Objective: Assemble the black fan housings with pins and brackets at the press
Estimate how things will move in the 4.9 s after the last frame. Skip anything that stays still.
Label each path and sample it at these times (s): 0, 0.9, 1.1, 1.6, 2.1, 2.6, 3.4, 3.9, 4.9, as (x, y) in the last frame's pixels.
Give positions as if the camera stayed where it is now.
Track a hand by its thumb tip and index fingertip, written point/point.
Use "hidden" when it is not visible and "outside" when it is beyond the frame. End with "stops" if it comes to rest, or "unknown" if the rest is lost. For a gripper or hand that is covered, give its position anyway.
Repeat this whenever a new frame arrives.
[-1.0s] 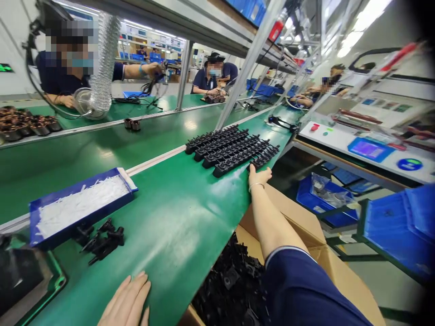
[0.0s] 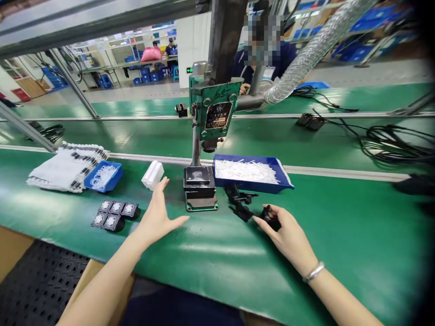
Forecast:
black fan housing with white impeller: (130, 210) (130, 210) (130, 210) (130, 210) (130, 210) (130, 210) (168, 224) (199, 235) hidden
black plastic bracket: (270, 217) (216, 215) (216, 213) (217, 212) (221, 211) (219, 215) (208, 226) (220, 232) hidden
left hand: (186, 214)/(168, 178) (194, 198)/(186, 173) (194, 191)/(186, 180) (195, 191)/(186, 180) (200, 185)/(187, 164) (201, 179)/(200, 163) (152, 226)/(154, 211) (208, 253)/(202, 218) unknown
right hand: (257, 219)/(263, 208) (206, 219)/(211, 199) (206, 218)/(212, 197) (207, 216)/(213, 196) (211, 215)/(216, 203) (210, 217)/(216, 213) (206, 230)/(207, 221) (211, 235)/(215, 229) (194, 235)/(194, 224)

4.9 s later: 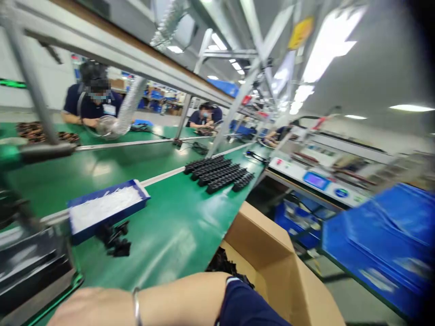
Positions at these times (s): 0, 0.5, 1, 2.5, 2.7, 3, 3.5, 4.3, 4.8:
black fan housing with white impeller: hidden hidden outside (1, 257) (56, 309) (164, 250) (236, 194) (238, 194) hidden
black plastic bracket: hidden hidden outside outside (76, 297) (170, 243) (236, 191) (237, 191) hidden

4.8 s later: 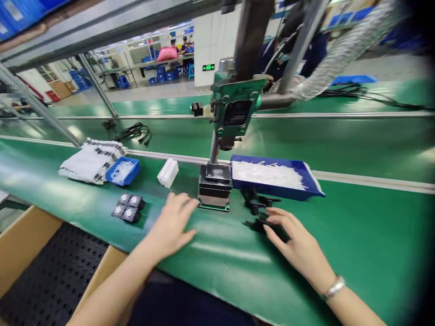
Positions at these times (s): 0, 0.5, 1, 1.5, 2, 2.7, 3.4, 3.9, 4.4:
black fan housing with white impeller: (130, 215) (133, 214) (216, 239) (219, 243) (217, 243) (217, 242) (215, 163) (217, 164) (253, 204)
black plastic bracket: (262, 225) (248, 240) (245, 242) (230, 242) (223, 246) (223, 242) (218, 157) (223, 159) (257, 202)
left hand: (194, 231)/(200, 208) (132, 215)/(137, 200) (219, 253)/(219, 223) (225, 257)/(222, 225) (224, 257)/(222, 226) (221, 253)/(225, 231) (228, 167)/(221, 154) (229, 167)/(221, 154) (253, 208)/(257, 193)
right hand: (266, 227)/(266, 223) (241, 246)/(240, 230) (247, 244)/(243, 238) (225, 248)/(230, 242) (218, 248)/(223, 242) (219, 249)/(224, 238) unknown

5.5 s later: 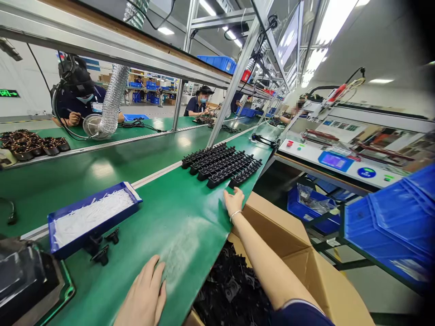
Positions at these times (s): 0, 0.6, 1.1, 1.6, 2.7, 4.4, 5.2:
black fan housing with white impeller: hidden hidden hidden outside outside outside (176, 181)
black plastic bracket: (101, 255) (101, 255) (111, 307) (103, 325) outside outside (176, 178)
left hand: (162, 284)/(165, 263) outside/(145, 303) unknown
right hand: (223, 187)/(227, 184) (122, 258)/(119, 243) (81, 322)/(88, 316) outside outside unknown

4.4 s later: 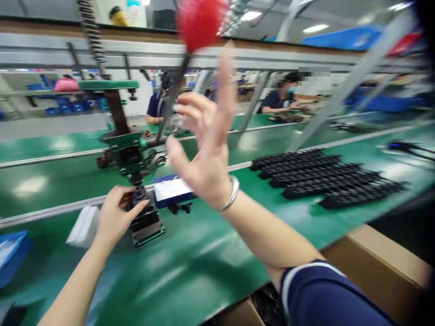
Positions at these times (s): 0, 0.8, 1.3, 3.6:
black fan housing with white impeller: (138, 200) (246, 179) (254, 165) (254, 165)
black plastic bracket: (139, 194) (247, 175) (255, 162) (255, 162)
black plastic bracket: (186, 207) (186, 207) (186, 207) (190, 230)
left hand: (150, 202)/(139, 195) (218, 238)/(223, 224) (217, 238)/(223, 228) (172, 271)/(165, 243)
right hand: (160, 157)/(183, 95) (243, 175)/(247, 173) (247, 169)/(255, 166) (185, 237)/(188, 227)

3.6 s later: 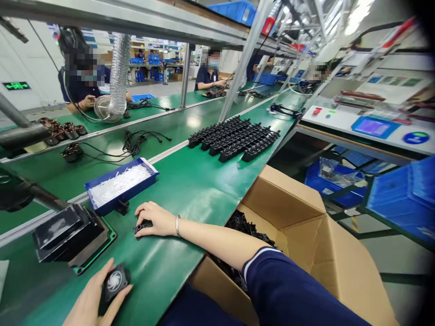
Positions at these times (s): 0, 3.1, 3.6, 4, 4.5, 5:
black fan housing with white impeller: (116, 282) (107, 248) (231, 168) (247, 154) (236, 163) hidden
black plastic bracket: (143, 226) (114, 237) (232, 165) (248, 150) (235, 160) hidden
black plastic bracket: (122, 207) (122, 207) (122, 207) (122, 207) (122, 207) (135, 216)
left hand: (125, 284)/(112, 258) (116, 240)/(109, 228) (188, 225)/(190, 212) (187, 224)/(191, 213) (190, 238)/(194, 231) outside
right hand: (136, 239)/(139, 226) (114, 258)/(121, 219) (228, 166)/(231, 165) (242, 155)/(249, 152) (144, 209)/(137, 202) (128, 221)/(126, 215)

